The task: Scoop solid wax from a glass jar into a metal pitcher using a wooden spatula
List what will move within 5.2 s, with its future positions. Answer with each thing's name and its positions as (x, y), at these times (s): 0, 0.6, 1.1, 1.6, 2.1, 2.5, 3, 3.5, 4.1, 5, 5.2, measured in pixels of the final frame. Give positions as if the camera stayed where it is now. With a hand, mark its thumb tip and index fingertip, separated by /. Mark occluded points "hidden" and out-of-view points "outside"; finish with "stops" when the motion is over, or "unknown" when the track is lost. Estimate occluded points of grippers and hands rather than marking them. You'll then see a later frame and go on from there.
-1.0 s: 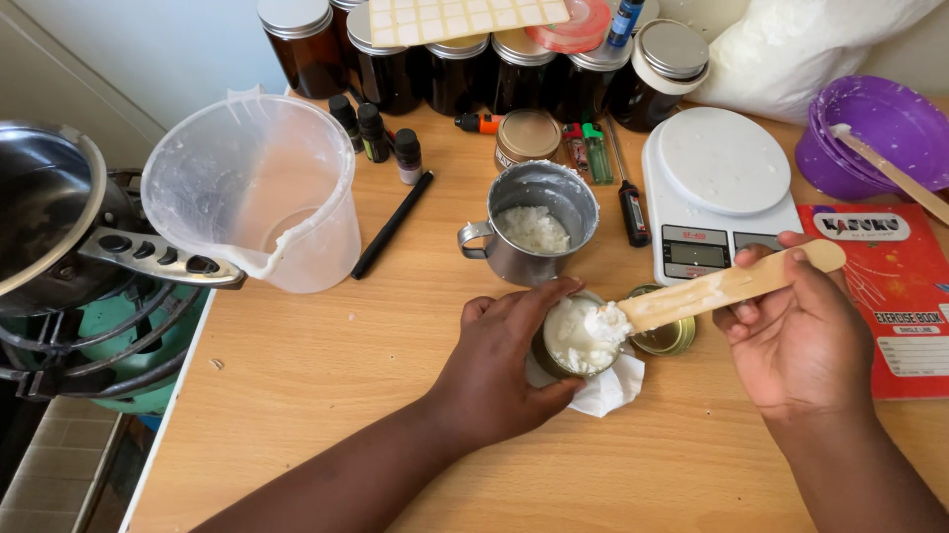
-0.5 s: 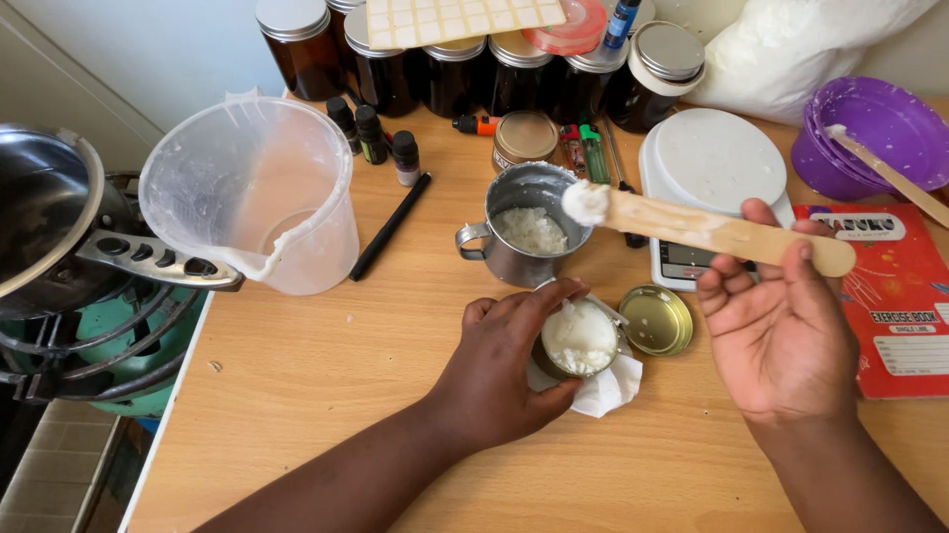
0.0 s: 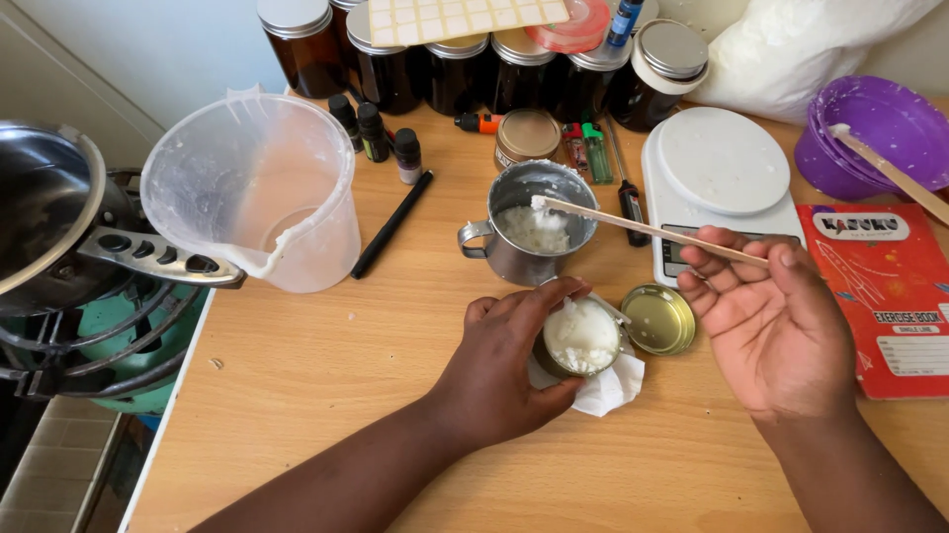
wooden spatula: (667, 235) (669, 232) (734, 270) (715, 276) (755, 286) (759, 285) (745, 281) (763, 282) (778, 292) (774, 331) (776, 346)
left hand: (577, 387)/(584, 290) (577, 387)/(579, 288) (582, 385)/(567, 282) (580, 385)/(568, 282) (578, 387)/(572, 286) (577, 389)/(584, 292) (580, 386)/(587, 294) (600, 402)/(592, 297) (588, 399)/(576, 280) (590, 385)/(570, 278) (591, 385)/(572, 280)
right hand: (778, 255)/(754, 260) (786, 241)/(758, 247) (849, 227)/(816, 243) (841, 232)/(803, 243) (874, 253)/(839, 255) (891, 246)/(846, 254) (870, 230)/(825, 245) (882, 237)/(839, 244) (884, 256)/(853, 257) (899, 347)/(868, 268) (912, 369)/(902, 282)

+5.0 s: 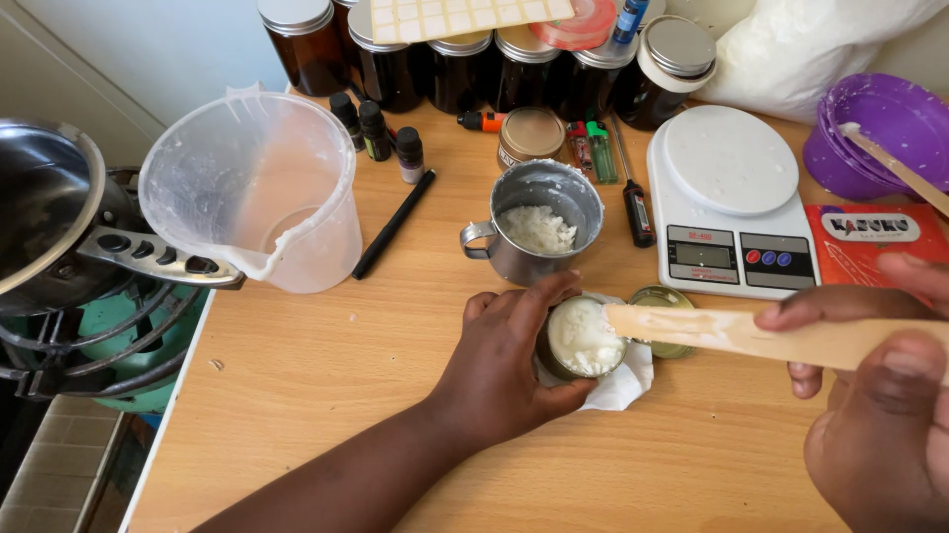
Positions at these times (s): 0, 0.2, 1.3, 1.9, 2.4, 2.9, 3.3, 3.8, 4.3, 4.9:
wooden spatula: (786, 336) (788, 351) (747, 294) (707, 288) (733, 227) (705, 226) (706, 225) (778, 269) (784, 317) (779, 320)
left hand: (595, 388)/(576, 280) (596, 388)/(578, 281) (595, 390)/(576, 282) (593, 394)/(570, 277) (591, 394)/(564, 280) (591, 397)/(567, 278) (593, 395)/(568, 277) (575, 389)/(576, 284) (592, 395)/(575, 282) (592, 392)/(567, 268)
right hand: (919, 355)/(885, 273) (929, 377)/(920, 287) (826, 241)/(826, 240) (778, 248)/(766, 249) (859, 235)/(843, 213) (848, 235)/(808, 244) (855, 230)/(817, 239) (915, 226)/(863, 234) outside/(894, 251) (816, 310)/(840, 263)

